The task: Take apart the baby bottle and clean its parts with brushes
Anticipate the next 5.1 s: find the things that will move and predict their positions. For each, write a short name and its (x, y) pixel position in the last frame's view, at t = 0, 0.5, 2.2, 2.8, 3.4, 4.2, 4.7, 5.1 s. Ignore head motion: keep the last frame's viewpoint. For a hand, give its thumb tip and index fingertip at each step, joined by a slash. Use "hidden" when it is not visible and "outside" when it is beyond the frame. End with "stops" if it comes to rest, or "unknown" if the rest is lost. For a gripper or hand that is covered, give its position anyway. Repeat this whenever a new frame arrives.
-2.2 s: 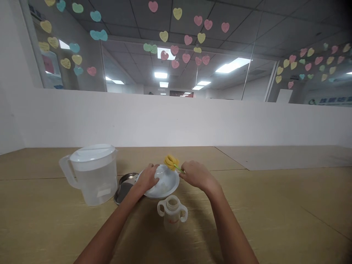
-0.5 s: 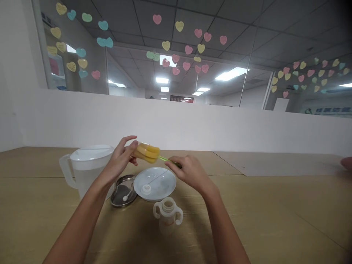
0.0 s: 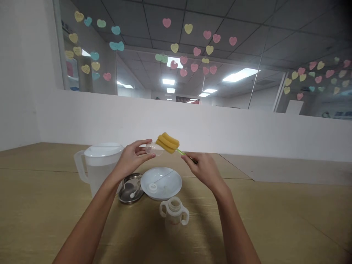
yellow sponge brush with green handle: (177, 149) (167, 161) (178, 164) (185, 163) (175, 162) (169, 165) (172, 168) (174, 163)
clear bottle cap: (155, 150) (152, 154) hidden hidden hidden hidden hidden (134, 182)
clear silicone nipple: (164, 188) (164, 188) (164, 188) (165, 163) (163, 158) (155, 160) (158, 162) (151, 158)
left hand: (157, 154)/(154, 142) (151, 146)/(155, 151) (142, 172)/(143, 171) (164, 162)/(164, 161) (162, 159)/(162, 157) (155, 153)/(147, 162) (159, 156)/(152, 165) (151, 160)/(150, 157)
right hand: (182, 155)/(185, 164) (175, 165)/(181, 177) (185, 167)/(189, 175) (190, 166)/(193, 173) (180, 165)/(186, 175) (177, 168)/(178, 173) (179, 170)/(182, 174) (181, 168)/(184, 172)

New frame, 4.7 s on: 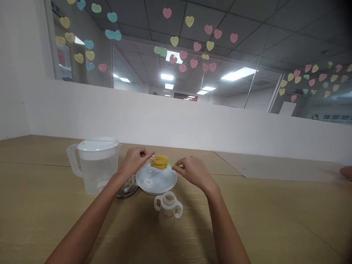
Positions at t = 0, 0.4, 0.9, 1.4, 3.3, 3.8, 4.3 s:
yellow sponge brush with green handle: (167, 164) (169, 159) (169, 161) (170, 160) (164, 155) stops
white screw collar ring: (148, 182) (148, 182) (148, 182) (148, 182) hidden hidden (159, 152)
clear silicone nipple: (152, 158) (146, 153) hidden hidden hidden hidden hidden
left hand: (154, 152)/(147, 160) (146, 156)/(145, 153) (127, 181)/(131, 176) (146, 171)/(144, 170) unknown

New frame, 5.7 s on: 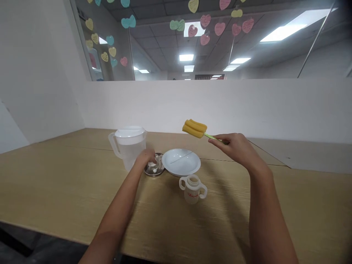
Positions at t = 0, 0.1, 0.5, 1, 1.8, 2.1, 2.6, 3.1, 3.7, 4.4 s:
yellow sponge brush with green handle: (204, 133) (202, 135) (202, 134) (207, 138) (212, 128) (194, 141) (188, 149) (183, 148) stops
baby bottle with handles: (193, 189) (193, 189) (193, 189) (193, 189) (186, 148) (172, 140) (182, 145) (174, 142) (175, 145) (176, 147)
right hand: (210, 141)/(213, 148) (209, 141)/(212, 147) (208, 141)/(213, 150) (213, 143)/(215, 147) (219, 138)/(224, 149) (202, 148)/(210, 159) (192, 152)/(195, 154) (193, 152)/(196, 158) (189, 145)/(188, 151) (187, 147)/(188, 148)

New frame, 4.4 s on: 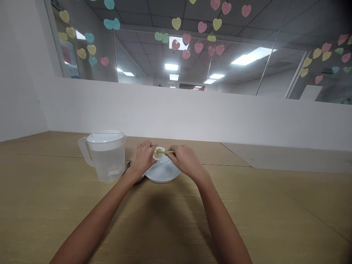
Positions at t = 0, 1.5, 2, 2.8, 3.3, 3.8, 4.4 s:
yellow sponge brush with green handle: (166, 152) (168, 147) (171, 148) (191, 138) (193, 137) (195, 137) (193, 141)
baby bottle with handles: (157, 153) (156, 149) (155, 150) (158, 151) (155, 150) (172, 182) (171, 192)
left hand: (156, 156)/(157, 149) (156, 154)/(157, 145) (157, 154)/(158, 145) (158, 156)/(165, 155) (159, 156)/(157, 145) (175, 191)/(175, 176) (170, 201)/(173, 185)
right hand: (167, 153)/(169, 154) (177, 146)/(175, 151) (187, 145)/(185, 150) (211, 137)/(210, 137) (214, 136)/(213, 137) (214, 137)/(213, 139) (209, 138)/(208, 139)

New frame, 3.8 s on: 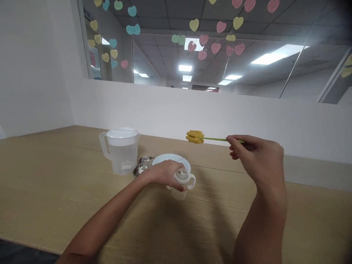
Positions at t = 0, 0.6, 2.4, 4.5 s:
yellow sponge brush with green handle: (209, 139) (207, 143) (201, 167) (193, 163)
baby bottle with handles: (181, 183) (179, 192) (176, 192) (176, 192)
left hand: (184, 192)/(185, 176) (179, 201)/(182, 185) (95, 133)/(106, 137) (150, 171)/(152, 171)
right hand: (230, 140)/(229, 142) (224, 141)/(223, 142) (206, 179)/(209, 182) (186, 157)/(185, 155)

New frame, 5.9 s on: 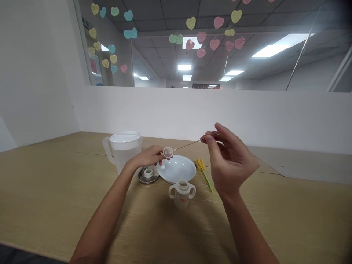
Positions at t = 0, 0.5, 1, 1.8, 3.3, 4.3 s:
thin wire straw brush: (190, 144) (185, 145) (185, 145) (184, 147) (191, 140) (180, 150)
bottle straw with disc and weighted ball: (166, 155) (166, 156) (169, 155) (166, 154) (174, 159) (172, 157)
left hand: (169, 157)/(171, 160) (168, 159)/(171, 162) (174, 158)/(172, 163) (171, 157)/(172, 160) (180, 161)/(175, 169) (179, 161)/(171, 169)
right hand: (211, 139)/(217, 126) (201, 141)/(205, 128) (200, 140)/(203, 127) (201, 142)/(196, 127) (187, 143)/(199, 128) (180, 145)/(179, 138)

